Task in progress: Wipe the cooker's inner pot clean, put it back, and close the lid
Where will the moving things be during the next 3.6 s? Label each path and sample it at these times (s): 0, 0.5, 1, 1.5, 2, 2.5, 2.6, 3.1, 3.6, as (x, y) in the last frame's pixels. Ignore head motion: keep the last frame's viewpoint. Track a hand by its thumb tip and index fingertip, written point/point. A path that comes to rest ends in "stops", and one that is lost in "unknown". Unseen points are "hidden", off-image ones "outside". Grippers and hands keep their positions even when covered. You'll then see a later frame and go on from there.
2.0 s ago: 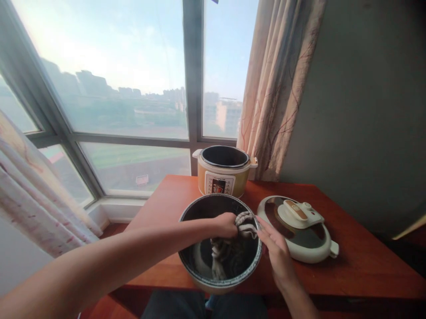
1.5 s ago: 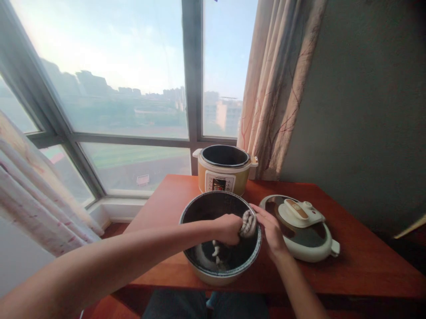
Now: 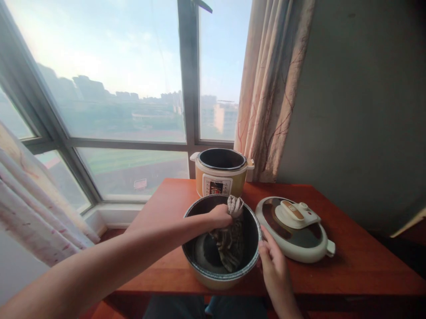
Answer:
yellow inner pot with black lining: (222, 241) (225, 238) (223, 235) (224, 235) (225, 233) (223, 233) (222, 234) (223, 233) (229, 234)
grey patterned cloth: hidden hidden (239, 248) (236, 224) (229, 249) (236, 245) (241, 243) (237, 224) (235, 249)
right hand: (260, 240)/(260, 227) (260, 218)/(260, 209) (256, 213)/(256, 206) (258, 212)/(256, 207) (252, 202)/(250, 198) (261, 244)/(261, 232) (257, 243)/(258, 232) (254, 243)/(256, 229) (264, 227)/(266, 217)

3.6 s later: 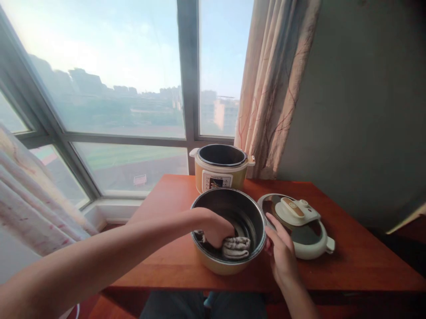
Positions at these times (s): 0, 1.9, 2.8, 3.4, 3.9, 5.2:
grey patterned cloth: (234, 246) (235, 247) (232, 233) (230, 231) (235, 241) hidden
left hand: (215, 246)/(219, 253) (217, 247)/(224, 255) (228, 233)/(233, 234) (237, 238)/(243, 225) (226, 249)/(250, 242) unknown
right hand: (265, 224)/(266, 214) (260, 219)/(262, 209) stops

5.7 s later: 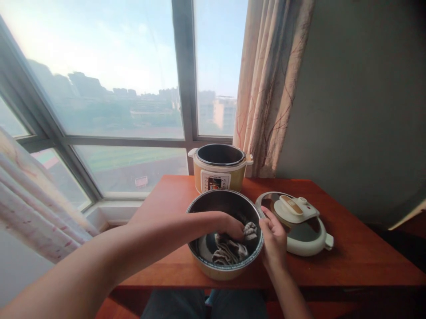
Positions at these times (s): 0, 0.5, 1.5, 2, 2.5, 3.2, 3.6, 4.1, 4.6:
yellow inner pot with black lining: (225, 235) (223, 228) (224, 229) (224, 232) (215, 231) (222, 231) (218, 233) (210, 223) (206, 221)
grey patterned cloth: hidden (240, 222) (232, 224) (227, 225) (266, 203) (316, 227) (281, 226) (242, 217) (227, 218)

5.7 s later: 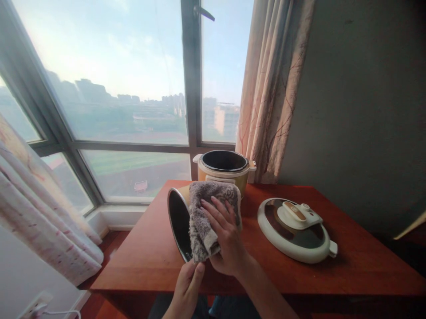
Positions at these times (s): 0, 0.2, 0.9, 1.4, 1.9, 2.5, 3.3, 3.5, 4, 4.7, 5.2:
yellow inner pot with black lining: (198, 223) (201, 227) (198, 228) (194, 219) (196, 222) (200, 226) (193, 217) (193, 213) (199, 229) (201, 223) (197, 211)
grey patterned cloth: (212, 217) (200, 191) (201, 196) (213, 231) (209, 222) (194, 182) (213, 234) (213, 245) (209, 201) (203, 189) (211, 244)
left hand: (203, 264)/(211, 258) (205, 276)/(211, 260) (210, 275)/(215, 257) (196, 251)/(206, 245) (190, 244)/(200, 238) (192, 274)/(197, 258) (189, 252)/(198, 259) (187, 232)/(197, 236) (192, 234)/(203, 227) (191, 256)/(198, 255) (191, 236)/(198, 250)
right hand: (210, 247)/(200, 211) (200, 207)/(187, 190) (200, 219)/(190, 199) (212, 266)/(203, 238) (209, 255)/(195, 224) (184, 188)/(185, 189) (210, 271)/(202, 240) (210, 282)/(202, 251) (199, 221)/(191, 194) (187, 202)/(188, 182) (204, 281)/(198, 249)

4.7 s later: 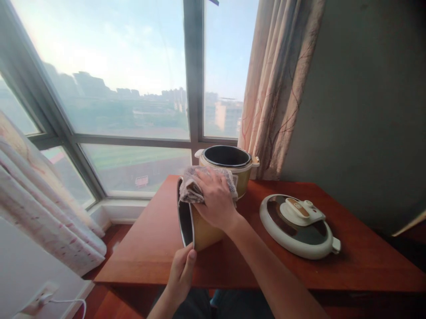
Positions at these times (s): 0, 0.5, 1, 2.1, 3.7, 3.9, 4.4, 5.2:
yellow inner pot with black lining: (203, 218) (199, 207) (199, 216) (200, 217) (202, 220) (201, 219) (201, 215) (203, 219)
grey patterned cloth: (206, 184) (214, 239) (214, 215) (206, 190) (198, 179) (198, 181) (206, 209) (210, 199)
left hand: (194, 251)/(200, 250) (194, 232)/(201, 245) (191, 219)/(201, 220) (193, 250)/(194, 259) (186, 243)/(191, 238) (183, 256)/(189, 255) (185, 236)/(195, 240) (190, 209)/(199, 204)
right hand: (190, 197)/(191, 177) (207, 276)/(201, 244) (203, 243)/(197, 212) (194, 208)/(191, 182) (191, 183)/(189, 183) (191, 187)/(187, 181) (196, 242)/(190, 209) (199, 219)/(193, 194)

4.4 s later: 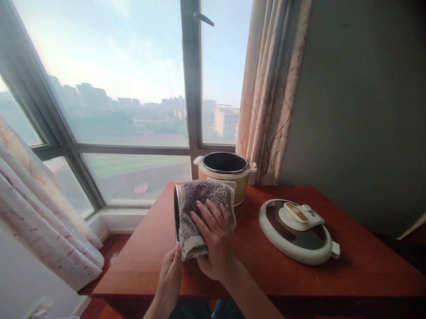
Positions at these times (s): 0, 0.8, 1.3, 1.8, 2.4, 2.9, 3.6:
yellow inner pot with black lining: (201, 222) (203, 225) (202, 218) (202, 217) (200, 211) (198, 227) (197, 220)
grey patterned cloth: (205, 215) (209, 205) (198, 182) (207, 204) (210, 239) (203, 200) (197, 188)
left hand: (185, 243)/(195, 247) (190, 215)/(199, 211) (192, 252)/(194, 253) (191, 249)/(195, 255) (189, 230)/(198, 234) (183, 223)/(194, 221) (183, 257)/(186, 269)
right hand: (196, 248)/(190, 215) (199, 226)/(192, 200) (189, 188)/(190, 185) (197, 230)/(192, 201) (204, 274)/(195, 243) (196, 216)/(185, 195) (184, 200)/(184, 181)

